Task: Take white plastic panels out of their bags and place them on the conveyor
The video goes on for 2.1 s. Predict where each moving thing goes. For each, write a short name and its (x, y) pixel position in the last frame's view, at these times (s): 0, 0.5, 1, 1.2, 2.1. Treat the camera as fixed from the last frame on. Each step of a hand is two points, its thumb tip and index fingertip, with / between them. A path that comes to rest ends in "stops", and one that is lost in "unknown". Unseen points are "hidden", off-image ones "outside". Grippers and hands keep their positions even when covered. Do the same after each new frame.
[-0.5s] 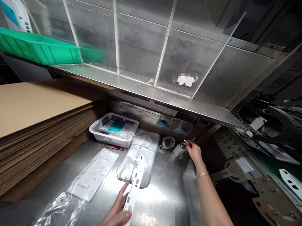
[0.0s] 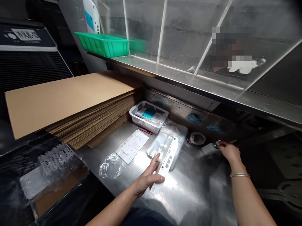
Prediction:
white plastic panel with port holes: (165, 164) (160, 176) (130, 176) (143, 180) (154, 160)
small white wipe: (218, 144) (175, 146) (189, 154) stops
clear plastic bag: hidden hidden (166, 146) (167, 148) (159, 151)
left hand: (160, 179)/(158, 155) (151, 194)/(149, 163) (126, 187)/(128, 169) (139, 193)/(141, 170) (144, 153)/(159, 152)
right hand: (218, 145)/(218, 143) (177, 153)/(174, 148) (166, 161)/(166, 162) (162, 160)/(164, 162) (167, 151)/(166, 149)

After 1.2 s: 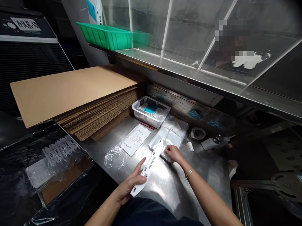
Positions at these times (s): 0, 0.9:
white plastic panel with port holes: (148, 167) (158, 150)
left hand: (145, 177)/(146, 159) (149, 142)/(163, 143)
right hand: (164, 151)/(166, 153) (170, 142)/(169, 140)

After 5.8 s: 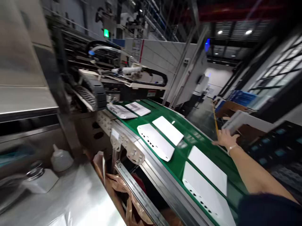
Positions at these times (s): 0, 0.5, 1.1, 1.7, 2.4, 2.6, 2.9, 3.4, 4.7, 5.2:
white plastic panel with port holes: (207, 195) (207, 195) outside hidden hidden hidden hidden hidden hidden hidden
right hand: (212, 132)/(215, 133) (243, 217)/(241, 206) outside unknown

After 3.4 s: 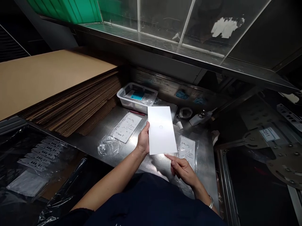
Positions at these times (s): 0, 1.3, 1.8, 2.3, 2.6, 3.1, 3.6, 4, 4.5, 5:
white plastic panel with port holes: (161, 130) (179, 141) (177, 147) (174, 152) (172, 158) (170, 139) (166, 143) (166, 143) (166, 143) (164, 147)
left hand: (149, 123)/(160, 123) (195, 180)/(178, 136) unknown

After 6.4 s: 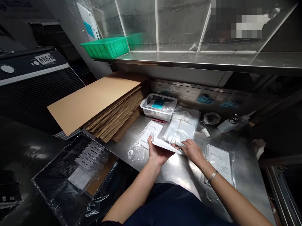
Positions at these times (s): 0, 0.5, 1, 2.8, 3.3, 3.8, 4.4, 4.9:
white plastic panel with port holes: (166, 145) (165, 155) (172, 143) (152, 130) (153, 133) stops
white plastic panel with port holes: hidden hidden hidden hidden hidden hidden (185, 146) (192, 143)
clear plastic bag: (180, 131) (185, 134) (187, 134) (151, 138) (151, 141) (151, 144) stops
left hand: (151, 135)/(166, 137) (160, 145)/(171, 148) (174, 141)/(175, 137) (167, 141)/(160, 129) unknown
right hand: (182, 147)/(182, 147) (180, 139)/(184, 141) (193, 122)/(192, 125) outside/(267, 215) unknown

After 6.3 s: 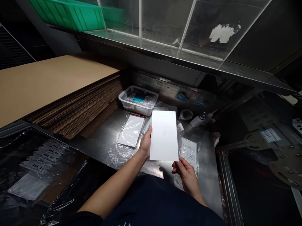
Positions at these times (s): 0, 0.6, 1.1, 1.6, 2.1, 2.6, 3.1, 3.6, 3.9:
white plastic panel with port holes: (164, 136) (163, 137) (163, 138) (177, 145) (179, 144) (169, 144) (166, 142) (170, 148) (147, 130)
left hand: (151, 126)/(163, 129) (150, 126)/(163, 129) (150, 128)/(161, 129) (179, 156)/(174, 135) (177, 147)/(171, 134) (161, 141)/(165, 147) (167, 157)/(159, 130) (170, 170)/(164, 132) (134, 121)/(148, 124)
right hand: (178, 161)/(174, 157) (178, 160)/(173, 157) (180, 159)/(176, 157) (183, 150)/(173, 146) (189, 150)/(181, 147) (171, 156)/(173, 150) (168, 163)/(168, 160) (167, 169)/(165, 167) (175, 162)/(174, 159)

